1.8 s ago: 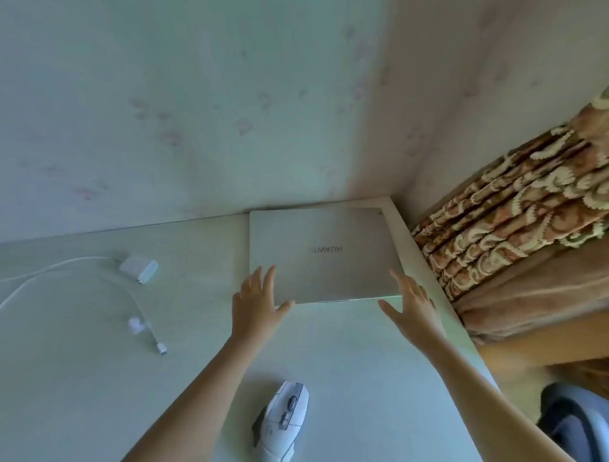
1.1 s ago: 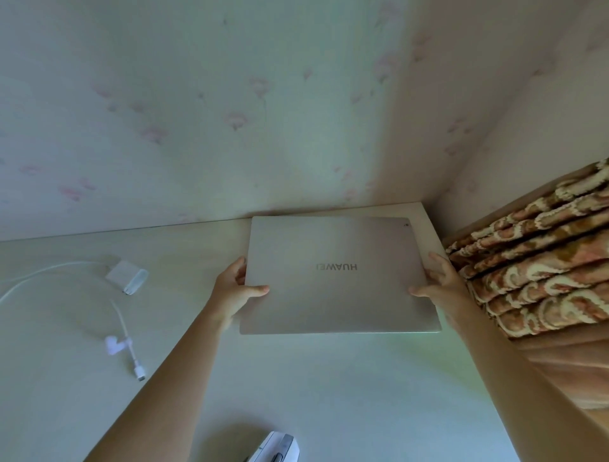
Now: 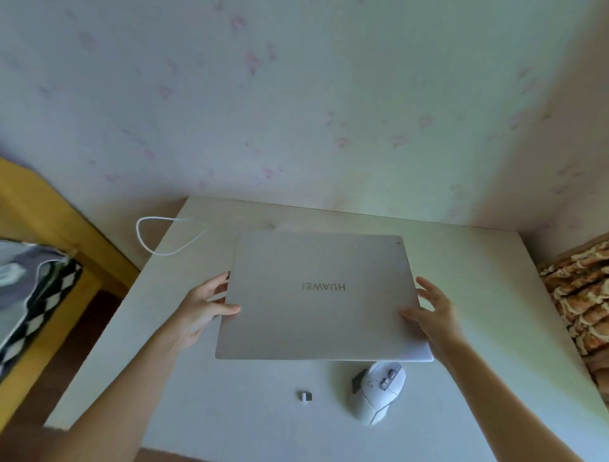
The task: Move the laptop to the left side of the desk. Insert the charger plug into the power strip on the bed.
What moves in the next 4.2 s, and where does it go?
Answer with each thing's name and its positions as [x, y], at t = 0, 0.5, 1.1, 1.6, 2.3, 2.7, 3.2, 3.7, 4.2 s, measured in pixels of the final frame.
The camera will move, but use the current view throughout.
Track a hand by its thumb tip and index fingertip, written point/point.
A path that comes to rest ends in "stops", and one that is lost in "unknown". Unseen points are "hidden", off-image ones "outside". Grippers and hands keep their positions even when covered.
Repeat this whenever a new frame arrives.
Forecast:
silver Huawei laptop: [323, 291] [219, 337] [218, 361] [219, 358] [227, 352] stops
white charger with cable: [154, 235] [154, 235] [154, 235] [154, 235] [154, 235] [234, 199] [259, 208] [199, 183] outside
left hand: [238, 314]/[238, 275] [101, 368]/[107, 324] [96, 372]/[115, 333] [94, 327]/[104, 313] [185, 265]/[194, 240] [268, 230]/[274, 213] [282, 244]/[290, 225] [245, 225]/[237, 208] [150, 206]/[154, 188]
right hand: [402, 312]/[415, 278] [285, 367]/[301, 328] [238, 392]/[269, 364] [252, 378]/[274, 358] [255, 284]/[259, 267] [284, 259]/[282, 246] [290, 261]/[288, 252] [261, 261]/[256, 255] [146, 197]/[150, 184]

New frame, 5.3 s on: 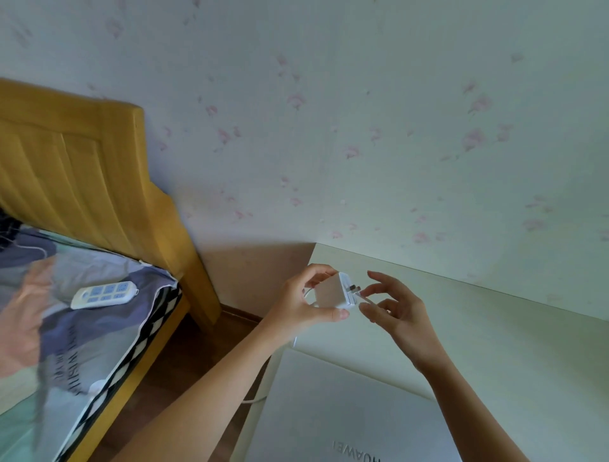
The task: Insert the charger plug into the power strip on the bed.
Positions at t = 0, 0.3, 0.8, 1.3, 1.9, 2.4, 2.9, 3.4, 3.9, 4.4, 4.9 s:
white charger with cable: [335, 291] [221, 293] [0, 343] [85, 280] [127, 287] [125, 286] [126, 290] [129, 291] [129, 291] [121, 290] [118, 296]
left hand: [345, 316]/[336, 277] [236, 313]/[218, 275] [13, 347]/outside [80, 288]/[88, 278] [105, 310]/[114, 287] [111, 319]/[119, 295] [114, 320]/[117, 299] [112, 319]/[112, 301] [113, 316]/[111, 301] [113, 313]/[111, 298] [115, 302]/[111, 286]
right hand: [361, 305]/[367, 274] [280, 308]/[284, 269] [60, 351]/[58, 335] [81, 280]/[67, 277] [113, 286]/[127, 279] [113, 284]/[122, 275] [116, 285]/[120, 283] [120, 283]/[126, 284] [122, 282]/[124, 283] [110, 283]/[122, 277] [113, 303]/[111, 284]

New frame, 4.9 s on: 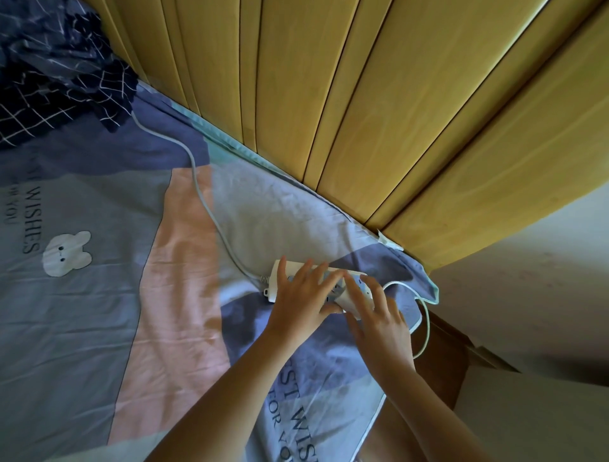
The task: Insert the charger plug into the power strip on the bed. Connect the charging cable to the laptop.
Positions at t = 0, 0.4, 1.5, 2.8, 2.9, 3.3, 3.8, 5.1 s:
white charger with cable: [350, 298] [357, 304] [359, 305] outside outside outside outside outside
left hand: [340, 306]/[335, 274] [335, 307]/[330, 276] [324, 325]/[327, 299] outside outside outside outside outside
right hand: [348, 316]/[349, 279] [360, 318]/[352, 283] [354, 298]/[356, 287] outside unknown

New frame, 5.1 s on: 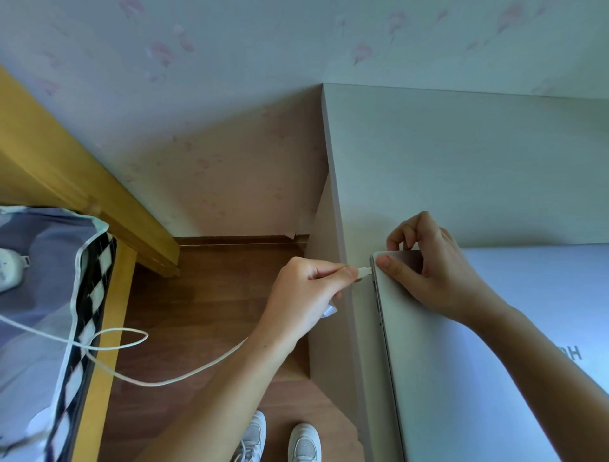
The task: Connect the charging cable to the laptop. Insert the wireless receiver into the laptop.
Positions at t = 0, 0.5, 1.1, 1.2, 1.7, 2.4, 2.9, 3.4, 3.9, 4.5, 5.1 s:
silver Huawei laptop: [528, 360] [528, 360] [528, 360] [528, 360] [528, 360] [528, 360] [528, 360] [528, 360] [568, 370] [572, 376] [555, 367]
white charger with cable: [186, 375] [197, 365] outside stops
left hand: [353, 267]/[342, 293] [362, 267]/[353, 273] [563, 369]/[548, 322] [597, 375]/[572, 329] outside outside/[606, 254] outside/[601, 246] outside outside outside outside
right hand: [380, 260]/[409, 248] [375, 254]/[395, 243] outside outside outside outside outside outside outside outside outside

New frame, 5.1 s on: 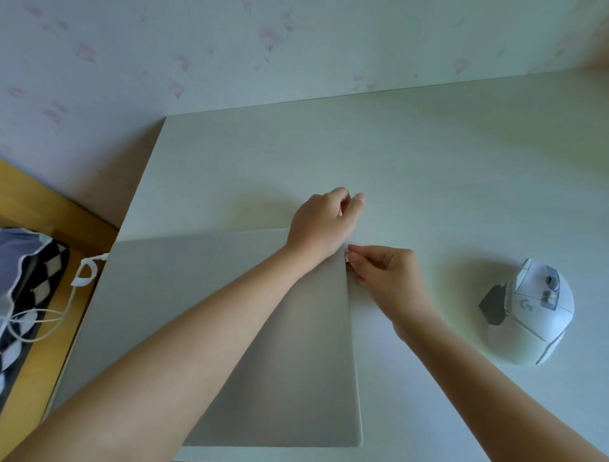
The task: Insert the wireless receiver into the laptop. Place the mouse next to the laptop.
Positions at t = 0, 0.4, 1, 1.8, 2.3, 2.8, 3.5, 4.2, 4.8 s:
small USB wireless receiver: [348, 254] [349, 267] hidden hidden hidden hidden hidden hidden hidden
white wireless mouse: [531, 311] [531, 311] [531, 311] [504, 296] [452, 284] [425, 282] [390, 274] [386, 279] [390, 302]
left hand: [359, 193]/[339, 217] [340, 250]/[342, 218] [331, 249]/[345, 217] [378, 273]/[374, 254] [497, 271]/[442, 190] [422, 229]/[411, 197] [355, 264]/[340, 231] [341, 266]/[333, 244] [366, 440]/[369, 337]
right hand: [352, 255]/[341, 254] [351, 281]/[348, 245] [340, 296]/[333, 246] [480, 299]/[488, 262] [458, 257]/[431, 243] [438, 256]/[403, 242] [371, 288]/[375, 258] [367, 295]/[379, 267] outside

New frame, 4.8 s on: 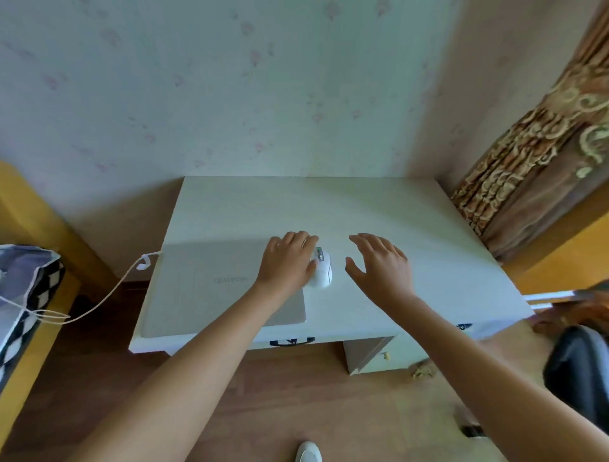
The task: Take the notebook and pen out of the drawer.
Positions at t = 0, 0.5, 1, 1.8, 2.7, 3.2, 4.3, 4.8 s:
left hand: [310, 268]/[310, 245] [381, 346]/[381, 323] outside unknown
right hand: [350, 262]/[355, 243] [434, 400]/[450, 375] outside unknown

